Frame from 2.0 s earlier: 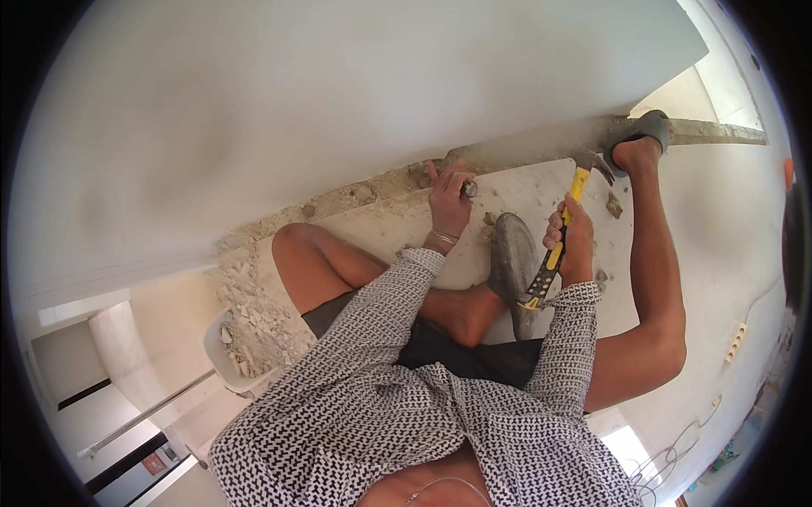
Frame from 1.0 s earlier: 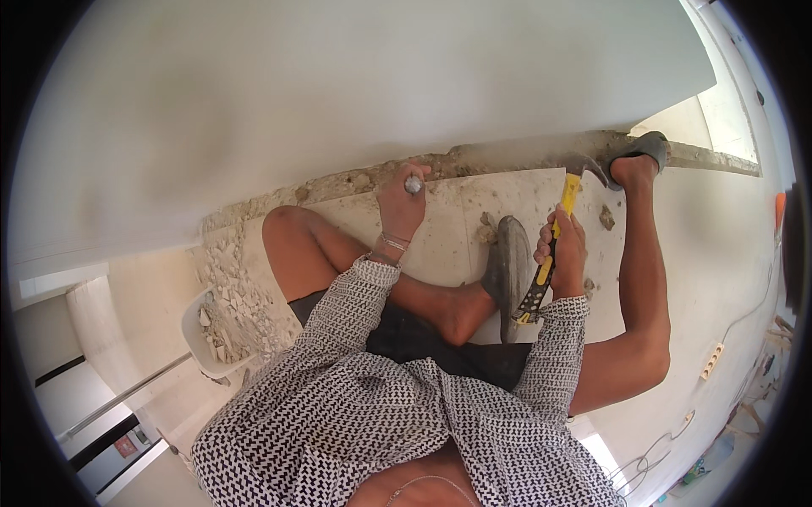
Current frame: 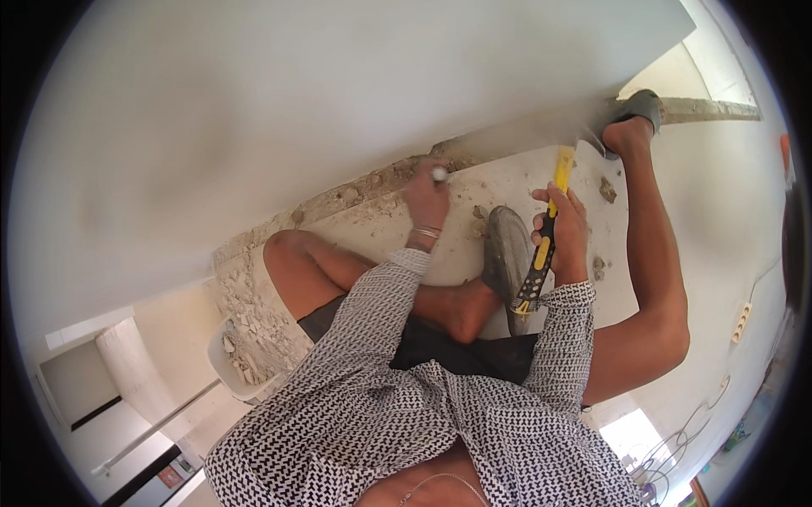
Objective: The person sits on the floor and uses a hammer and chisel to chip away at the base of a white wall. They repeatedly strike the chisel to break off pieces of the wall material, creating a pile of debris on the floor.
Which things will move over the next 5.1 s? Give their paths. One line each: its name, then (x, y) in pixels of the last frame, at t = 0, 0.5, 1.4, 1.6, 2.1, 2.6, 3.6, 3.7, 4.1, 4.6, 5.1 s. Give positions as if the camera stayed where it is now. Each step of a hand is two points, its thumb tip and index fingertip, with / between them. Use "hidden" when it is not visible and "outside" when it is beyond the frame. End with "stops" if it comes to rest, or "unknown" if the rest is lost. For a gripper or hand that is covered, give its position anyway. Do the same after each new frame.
yellow and black claw hammer: (551, 218) (556, 217) (556, 214) (563, 214) (625, 192) (609, 201) (584, 189) (623, 178) (605, 184) (614, 186) (579, 193)
metal chisel: (438, 174) (370, 182) (477, 161) (501, 157) (496, 148) (505, 153) (494, 152) (496, 151) (488, 148) (487, 147) (480, 147)
left hand: (434, 173)/(435, 170) (397, 176)/(391, 178) (476, 165)/(478, 154) (494, 165)/(502, 152) (488, 160)/(494, 139) (487, 167)/(501, 146) (486, 167)/(493, 146) (487, 166)/(492, 144) (477, 163)/(484, 140) (473, 161)/(479, 140) (468, 160)/(476, 139)
right hand: (554, 185)/(548, 192) (560, 190)/(553, 195) (556, 190)/(551, 198) (564, 193)/(559, 200) (637, 157)/(624, 159) (619, 176)/(606, 181) (586, 162)/(578, 173) (617, 155)/(607, 158) (602, 161)/(591, 167) (627, 162)/(610, 169) (584, 168)/(571, 175)

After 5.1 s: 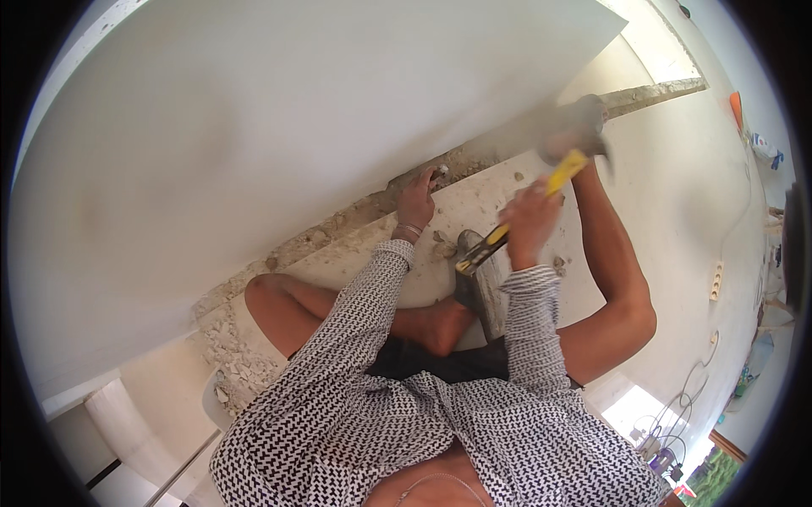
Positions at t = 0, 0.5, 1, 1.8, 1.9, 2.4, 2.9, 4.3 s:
yellow and black claw hammer: (533, 205) (499, 225) (459, 238) (471, 235) (484, 238) (519, 200) (586, 190) (527, 205)
metal chisel: (436, 174) (438, 174) (420, 180) (425, 173) (424, 173) (432, 175) (440, 174) (441, 173)
right hand: (534, 182)/(523, 190) (522, 190)/(514, 196) (459, 217)/(466, 221) (480, 194)/(479, 206) (474, 200)/(474, 214) (520, 174)/(515, 188) (585, 155)/(574, 168) (534, 175)/(529, 186)

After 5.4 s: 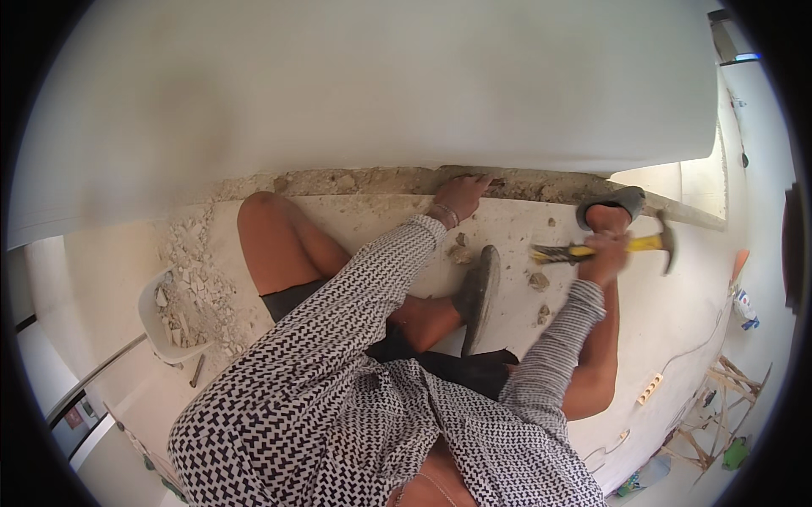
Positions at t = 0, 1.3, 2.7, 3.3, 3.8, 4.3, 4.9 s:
yellow and black claw hammer: (601, 250) (501, 249) (602, 254) (505, 245) (538, 250) (561, 251) (563, 265)
metal chisel: (490, 183) (475, 180) (477, 181) (471, 178) (472, 178) (474, 179) (484, 201)
left hand: (479, 193)/(491, 177) (466, 190)/(479, 173) (469, 187)/(476, 174) (472, 177)/(478, 166) (467, 186)/(472, 174) (470, 185)/(473, 174) (471, 202)/(484, 189)
right hand: (601, 233)/(591, 233) (529, 227)/(525, 234) (590, 229)/(578, 233) (525, 216)/(520, 222) (540, 220)/(538, 231) (562, 228)/(560, 239) (570, 239)/(567, 250)

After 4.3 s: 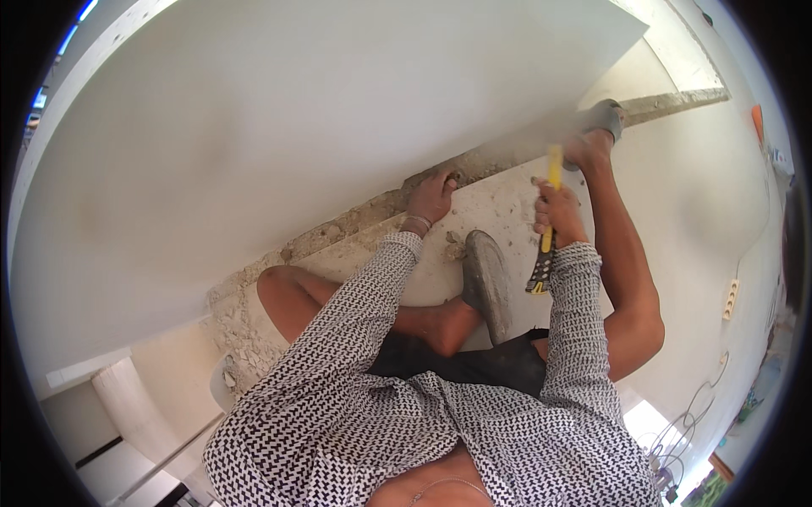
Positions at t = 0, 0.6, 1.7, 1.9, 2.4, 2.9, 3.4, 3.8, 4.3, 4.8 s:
metal chisel: (452, 177) (465, 193) (408, 192) (390, 203) (406, 188) (429, 180) (398, 212) (426, 186) (412, 198) (400, 196)
left hand: (449, 185)/(449, 174) (453, 200)/(459, 183) (420, 196)/(418, 190) (406, 198)/(405, 192) (423, 190)/(420, 184) (444, 182)/(441, 174) (404, 208)/(408, 200) (433, 188)/(432, 186) (414, 200)/(415, 193) (413, 199)/(412, 193)
right hand: (539, 183)/(543, 195) (554, 191)/(557, 203) (548, 190)/(552, 203) (552, 189)/(553, 203) (553, 188)/(556, 203) (553, 189)/(557, 203) (559, 190)/(557, 202) (553, 188)/(545, 199) (547, 189)/(540, 199) (543, 189)/(538, 200)

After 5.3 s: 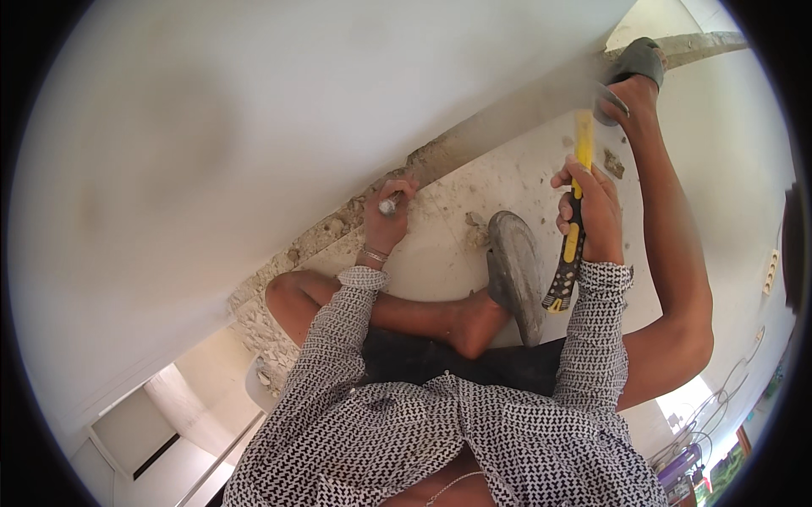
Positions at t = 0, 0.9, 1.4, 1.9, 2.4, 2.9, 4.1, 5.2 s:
yellow and black claw hammer: (579, 196) (574, 197) (577, 199) (571, 194) (571, 186) (549, 182) (566, 150) (629, 162)
metal chisel: (388, 205) (432, 178) (423, 155) (430, 147) (431, 135) (441, 127) (436, 128) (434, 132)
left hand: (411, 190)/(412, 188) (444, 172)/(450, 171) (442, 153)/(444, 147) (443, 150)/(445, 138) (445, 143)/(447, 135) (450, 139)/(448, 134) (448, 140)/(445, 130) (454, 138)/(454, 129)
right hand: (573, 161)/(565, 177) (572, 161)/(562, 179) (572, 161)/(563, 179) (562, 166)/(555, 185) (553, 177)/(559, 176) (518, 172)/(534, 165) (528, 140)/(531, 124) (600, 133)/(603, 144)

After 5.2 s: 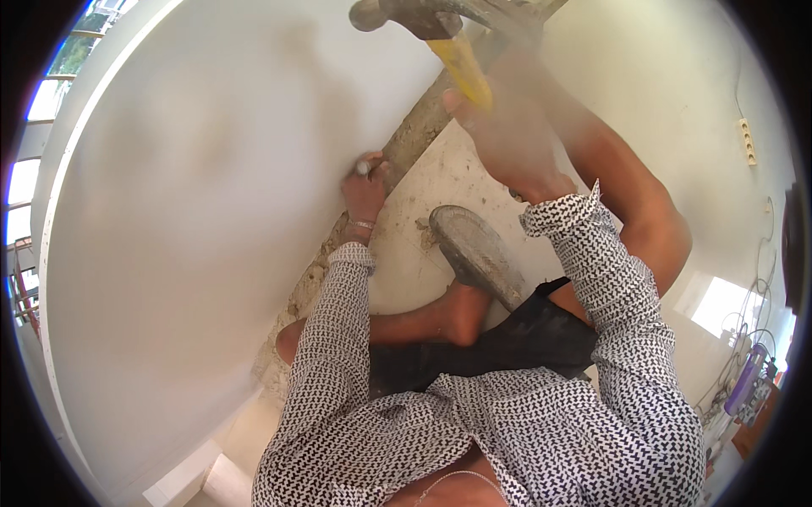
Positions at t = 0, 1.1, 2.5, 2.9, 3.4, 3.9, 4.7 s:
yellow and black claw hammer: (488, 108) (453, 154) (454, 159) (522, 96) (523, 99) (517, 104) (493, 107)
metal chisel: (365, 167) (388, 144) (386, 150) (374, 139) (367, 173) (354, 184) (377, 167)
left hand: (383, 166)/(381, 158) (396, 154)/(387, 146) (397, 160)/(389, 155) (398, 143)/(394, 139) (388, 173)/(383, 166) (372, 181)/(366, 177) (390, 170)/(383, 167)
right hand: (445, 101)/(463, 108) (430, 151)/(445, 148) (448, 163)/(456, 158) (497, 91)/(502, 95) (498, 90)/(505, 102) (489, 102)/(497, 108) (468, 101)/(486, 107)

